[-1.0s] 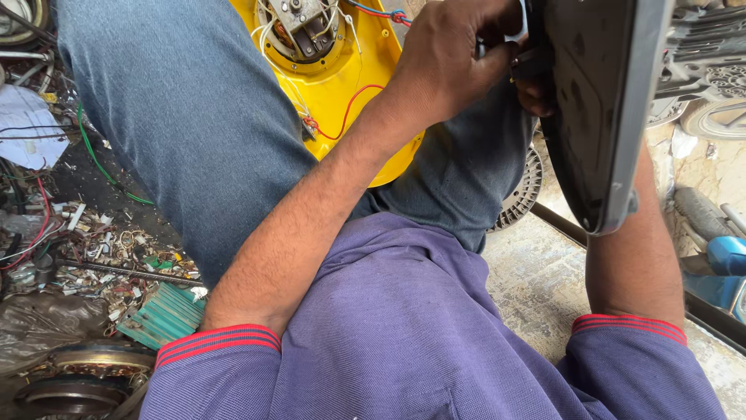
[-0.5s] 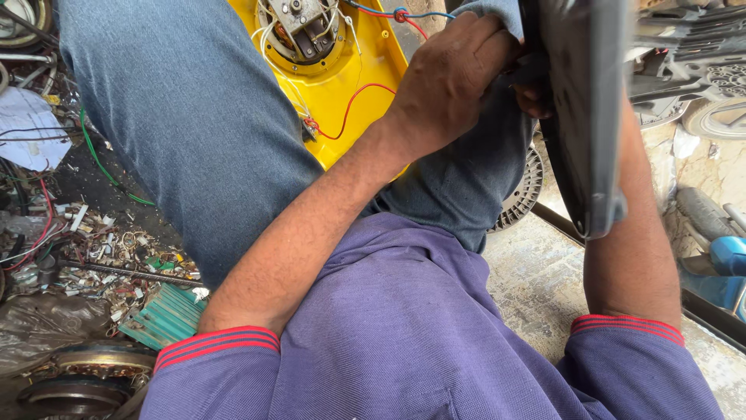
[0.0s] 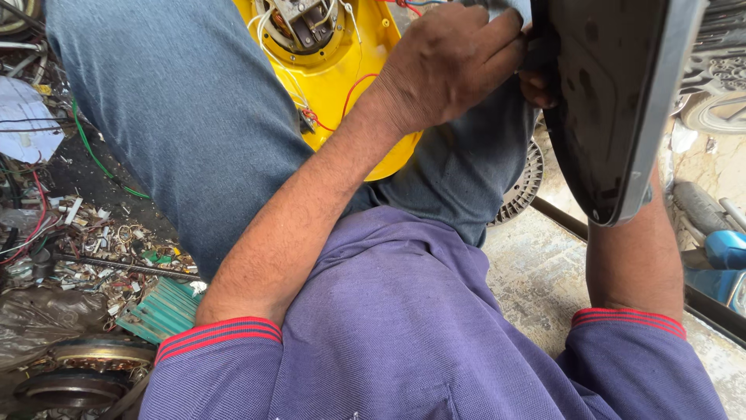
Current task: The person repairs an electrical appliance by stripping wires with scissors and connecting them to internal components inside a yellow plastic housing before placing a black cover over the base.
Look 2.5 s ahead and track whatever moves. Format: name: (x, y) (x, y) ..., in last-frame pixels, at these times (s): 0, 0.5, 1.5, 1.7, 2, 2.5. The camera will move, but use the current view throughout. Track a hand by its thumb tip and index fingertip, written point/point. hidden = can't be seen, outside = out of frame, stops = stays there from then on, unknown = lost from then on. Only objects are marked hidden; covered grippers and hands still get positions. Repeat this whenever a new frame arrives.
black plastic cover: (612, 84) (615, 89) (631, 78) (607, 77) (531, 64) (492, 53)
red and blue wires: (402, 3) (411, 10) (428, 23) (428, 23) (428, 23) (422, 44)
left hand: (495, 59)/(504, 50) (505, 76)/(507, 63) (322, 55)/(330, 28) (384, 86)/(401, 72) (390, 59)/(386, 49) (405, 43)/(407, 34)
right hand: (590, 28)/(544, 55) (587, 38)/(539, 62) (586, 20)/(531, 42) (572, 20)/(518, 40) (515, 29)/(470, 51) (464, 15)/(434, 38)

